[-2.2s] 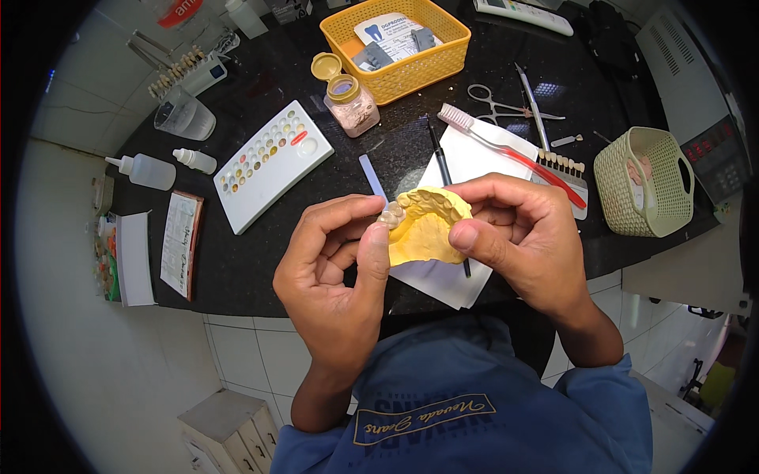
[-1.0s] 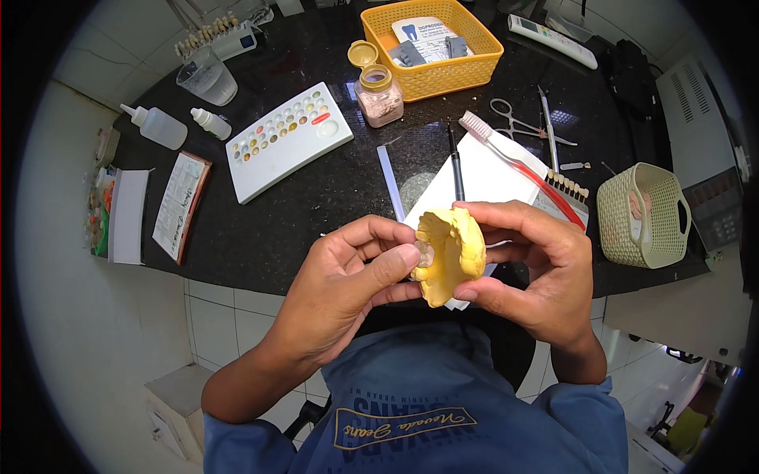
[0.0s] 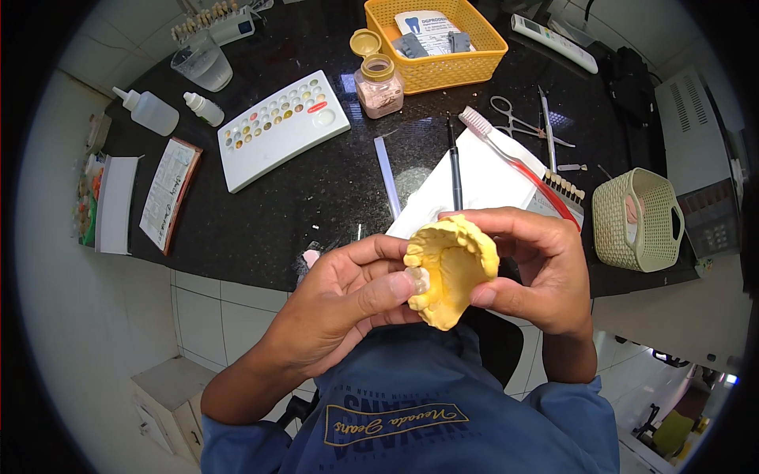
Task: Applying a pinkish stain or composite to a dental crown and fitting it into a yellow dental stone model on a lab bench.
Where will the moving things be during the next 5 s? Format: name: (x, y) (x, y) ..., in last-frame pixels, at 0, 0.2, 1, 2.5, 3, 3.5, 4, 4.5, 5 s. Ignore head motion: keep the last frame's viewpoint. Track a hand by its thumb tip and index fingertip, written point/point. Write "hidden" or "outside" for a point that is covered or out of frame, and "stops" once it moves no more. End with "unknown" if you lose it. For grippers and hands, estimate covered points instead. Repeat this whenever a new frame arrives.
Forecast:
yellow dental stone model: (449, 269) (426, 285) (361, 288) (362, 299) (371, 299) (335, 306) (340, 316) (344, 311) (364, 282)
dental crown: (416, 280) (402, 299) (353, 307) (374, 315) (386, 312) (354, 318) (355, 331) (359, 326) (382, 301)
white paper tissue: (470, 196) (470, 196) (470, 196) (460, 218) (477, 202) (447, 218) (447, 218) (445, 215) (443, 196)
thin black brush: (457, 184) (457, 184) (453, 171) (534, 153) stops
red toothbrush with pink bristles: (523, 166) (523, 166) (523, 166) (523, 166) (523, 166) (523, 166) (524, 147) (503, 104) (503, 104)
left hand: (409, 272)/(420, 253) (407, 298)/(414, 266) (358, 310)/(341, 259) (395, 328)/(324, 271) (409, 328)/(334, 271) (377, 339)/(292, 281) (371, 353)/(296, 290) (377, 347)/(303, 284) (405, 324)/(318, 250)
right hand: (469, 293)/(459, 211) (455, 302)/(436, 228) (460, 190)/(472, 176) (473, 286)/(468, 264) (516, 216)/(518, 204) (490, 261)/(505, 225) (535, 164)/(539, 157) (506, 152)/(495, 129) (522, 124)/(523, 118)

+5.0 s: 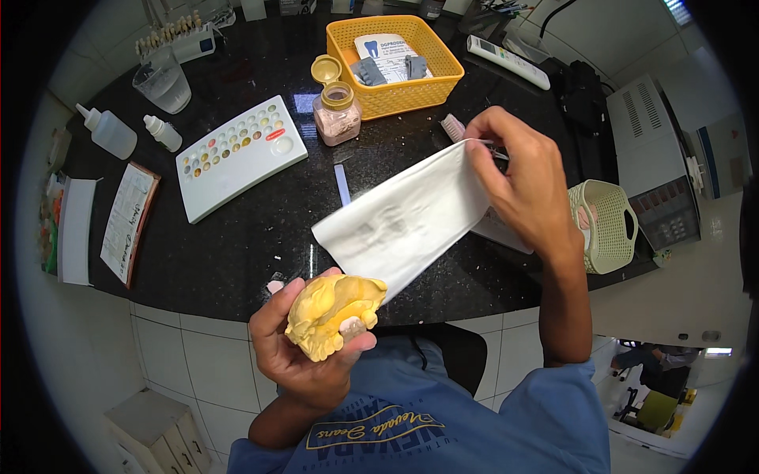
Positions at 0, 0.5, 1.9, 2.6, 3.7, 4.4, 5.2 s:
yellow dental stone model: (333, 312) (363, 293) (364, 290) (357, 291) (366, 296) stops
dental crown: (352, 328) (380, 305) (380, 302) (376, 302) hidden hidden hidden
white paper tissue: (403, 223) (432, 192) (436, 201) (490, 168) (422, 231) stops
left hand: (376, 348)/(285, 282) (408, 319)/(324, 267) (410, 322)/(325, 268) (407, 330)/(314, 268) (419, 328)/(329, 274) (405, 316)/(333, 274) (418, 328)/(333, 274)
right hand: (478, 148)/(479, 142) (455, 263)/(474, 240) (463, 258)/(467, 241) (543, 180)/(568, 137) (403, 315)/(404, 291) (393, 331)/(396, 297) (401, 327)/(396, 299)

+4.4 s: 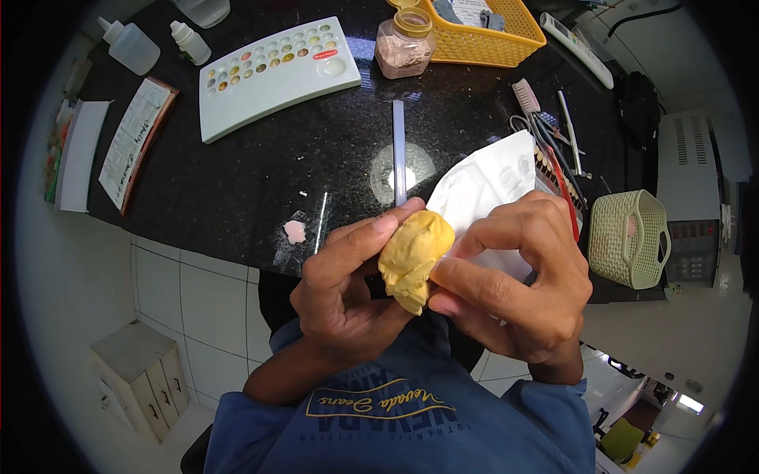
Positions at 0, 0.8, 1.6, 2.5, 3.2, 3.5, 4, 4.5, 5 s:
yellow dental stone model: (414, 257) (414, 261) (418, 267) (418, 275) (414, 269) (415, 266) (411, 271) (408, 297) (413, 263)
white paper tissue: (486, 196) (488, 197) (494, 197) (489, 205) (491, 204) (496, 203) (495, 202) (486, 211) (504, 209)
left hand: (446, 289)/(379, 224) (457, 305)/(379, 225) (448, 293)/(388, 237) (454, 306)/(381, 241) (448, 292)/(385, 237) (448, 292)/(386, 237) (449, 294)/(380, 239) (446, 307)/(373, 269) (451, 296)/(384, 227)
right hand: (433, 305)/(447, 265) (442, 302)/(448, 269) (447, 297)/(451, 270) (455, 299)/(460, 263) (450, 306)/(452, 275) (454, 304)/(454, 271) (454, 299)/(460, 270) (465, 306)/(466, 277) (500, 268)/(505, 241)

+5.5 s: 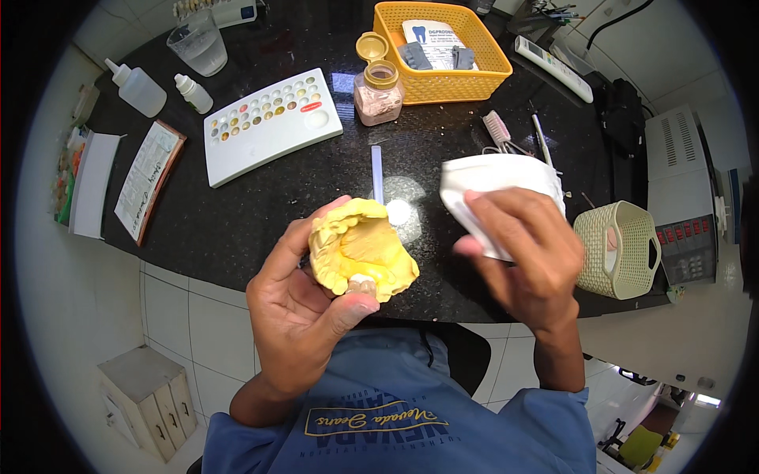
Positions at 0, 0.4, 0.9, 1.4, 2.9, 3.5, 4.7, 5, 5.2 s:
yellow dental stone model: (361, 251) (434, 256) (449, 262) (442, 270) (448, 291) (449, 291) (458, 301) (457, 300) (460, 294)
dental crown: (362, 286) (405, 279) (420, 270) (415, 278) (422, 301) stops
white paper tissue: (500, 190) (477, 196) stops
left hand: (381, 296)/(338, 205) (413, 282)/(404, 217) (407, 263)/(405, 250) (406, 275)/(405, 267) (410, 294)/(411, 287) (414, 295)/(414, 287) (411, 312)/(400, 290) (408, 311)/(398, 291) (400, 292)/(394, 271)
right hand: (484, 247)/(503, 199) (421, 335)/(466, 187) (419, 339)/(483, 203) (425, 347)/(465, 214) (427, 379)/(468, 238) (426, 382)/(470, 233) (416, 345)/(501, 299) (414, 348)/(506, 291) (416, 354)/(518, 276)

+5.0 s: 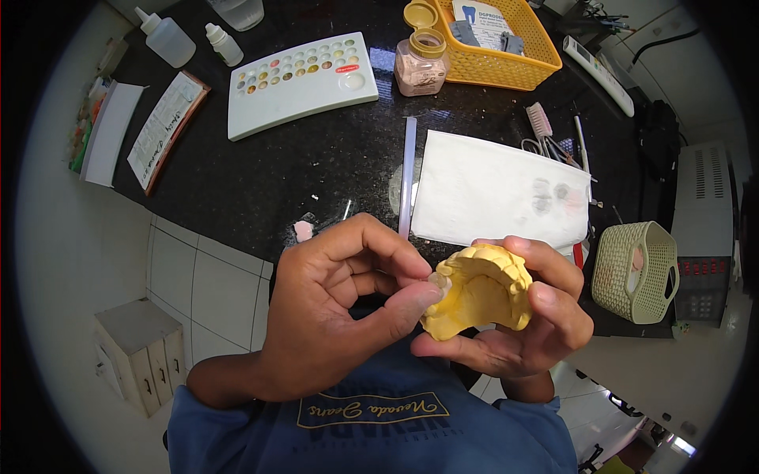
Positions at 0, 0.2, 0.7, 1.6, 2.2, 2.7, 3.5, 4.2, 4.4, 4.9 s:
yellow dental stone model: (479, 292) (483, 286) (480, 264) (438, 247) stops
dental crown: (439, 284) (442, 284) (466, 288) (473, 271) stops
left hand: (423, 297)/(416, 273) (418, 274)/(414, 251) (437, 267)/(478, 231) (450, 302)/(412, 189) (450, 305)/(410, 189) (451, 301)/(412, 192) stops
right hand: (422, 338)/(536, 289) (424, 345)/(550, 275) (467, 378)/(539, 205) (473, 281)/(475, 257) (472, 282)/(489, 253) stops

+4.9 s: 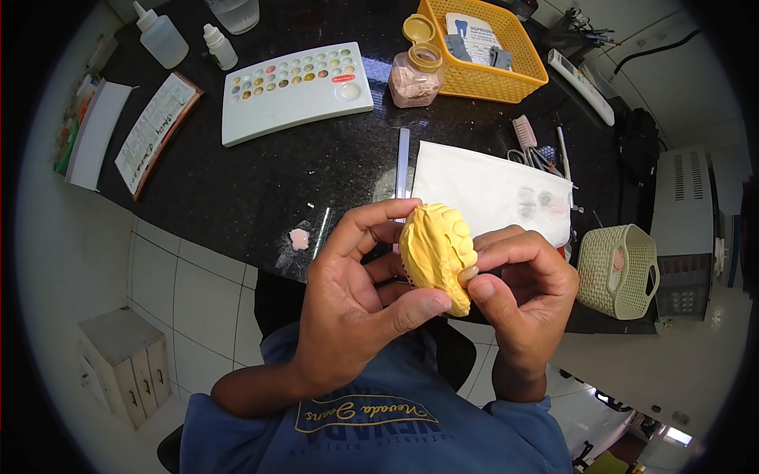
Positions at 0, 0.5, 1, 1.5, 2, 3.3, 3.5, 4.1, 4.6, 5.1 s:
yellow dental stone model: (436, 256) (435, 256) (431, 254) (428, 255) (433, 253) (370, 226) (283, 172) (266, 171) stops
dental crown: (470, 274) (468, 273) (457, 273) (457, 276) (462, 274) (506, 251) (514, 253) (493, 260) (426, 279) (369, 303)
left hand: (449, 300)/(411, 201) (449, 299)/(408, 201) (443, 288)/(410, 203) (437, 292)/(407, 197) (443, 297)/(410, 194) (373, 261)/(344, 166) (284, 206)/(269, 124) (247, 191)/(238, 134) (422, 298)/(400, 254) (371, 307)/(360, 287)

